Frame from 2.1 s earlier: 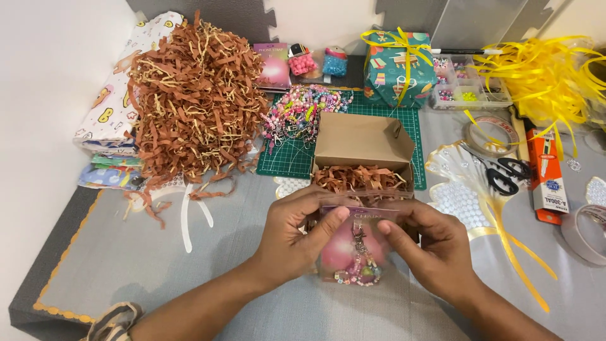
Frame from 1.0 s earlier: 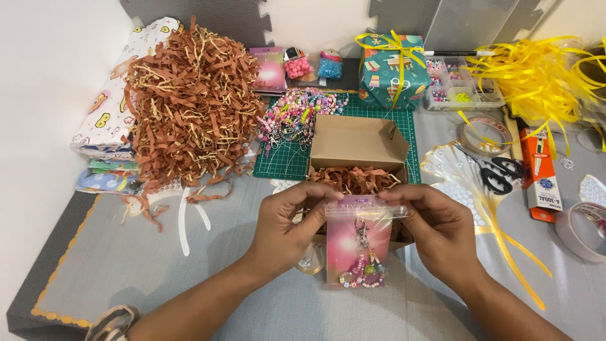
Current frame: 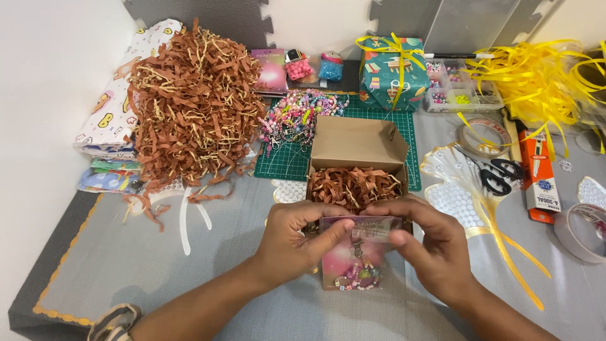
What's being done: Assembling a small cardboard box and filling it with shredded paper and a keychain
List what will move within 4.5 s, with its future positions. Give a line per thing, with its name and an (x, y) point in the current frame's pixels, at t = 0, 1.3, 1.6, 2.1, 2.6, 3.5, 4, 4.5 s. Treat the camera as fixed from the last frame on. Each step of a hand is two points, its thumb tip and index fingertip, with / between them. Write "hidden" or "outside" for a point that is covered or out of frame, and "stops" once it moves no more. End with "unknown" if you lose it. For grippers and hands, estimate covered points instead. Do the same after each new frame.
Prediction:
beaded keychain in clear packet with pink card: (354, 252) (354, 245) (355, 252) (354, 254) (392, 201) (434, 150) (411, 157) (373, 174)
left hand: (350, 224)/(351, 217) (343, 219)/(345, 214) (348, 223)/(353, 218) (342, 223)/(355, 217) (329, 213)/(336, 168) (307, 211)/(303, 213) (342, 228)/(329, 228) (301, 167)/(312, 180)
right hand: (394, 234)/(374, 211) (390, 218)/(380, 209) (374, 230)/(371, 211) (379, 225)/(375, 218) (447, 184)/(458, 177) (481, 159)/(493, 158) (461, 165)/(475, 163) (425, 182)/(423, 173)

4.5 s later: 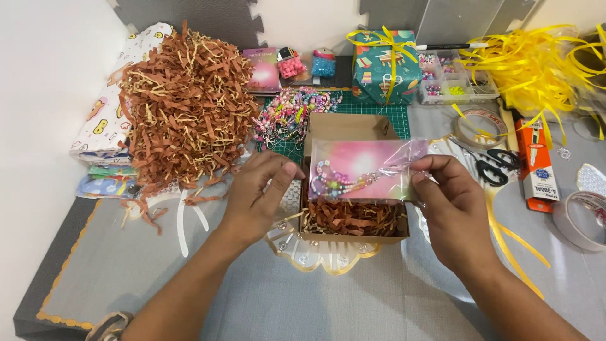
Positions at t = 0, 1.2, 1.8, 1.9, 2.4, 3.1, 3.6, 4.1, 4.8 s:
beaded keychain in clear packet with pink card: (366, 170) (359, 183) (355, 182) (354, 184) (350, 197) (351, 201) (351, 201) (351, 200) (353, 208)
left hand: (290, 165)/(304, 178) (305, 215)/(306, 219) (309, 187)/(302, 169) (306, 190)/(302, 169) (298, 198)/(300, 161) (286, 181)/(292, 169) (306, 207)/(306, 209) (306, 203)/(292, 147) (307, 170)/(303, 151)
right hand: (418, 175)/(416, 167) (408, 183)/(403, 173) (405, 186)/(403, 174) (399, 187)/(392, 178) (401, 194)/(408, 183) (400, 183)/(397, 170) (391, 190)/(400, 167) (388, 177)/(395, 146) (389, 179)/(394, 157)

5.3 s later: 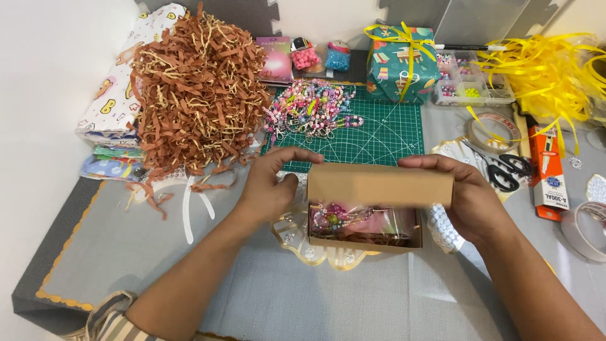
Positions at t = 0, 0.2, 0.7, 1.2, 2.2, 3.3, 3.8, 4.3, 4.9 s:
small brown cardboard box: (370, 202) (366, 210) (368, 211) (361, 181) (366, 155) (363, 146) stops
left hand: (290, 182)/(319, 161) (290, 189)/(320, 172) (328, 255)/(361, 186) (330, 207)/(337, 146) (327, 182)/(321, 135) (314, 172)/(312, 165) (316, 175)/(310, 169) (315, 179)/(318, 144) (323, 173)/(324, 150)
right hand: (423, 182)/(406, 163) (425, 188)/(407, 171) (413, 267)/(386, 175) (405, 228)/(400, 158) (399, 183)/(409, 176) (399, 183)/(409, 159) (400, 178)/(400, 157) (396, 178)/(393, 158) (381, 191)/(388, 154)

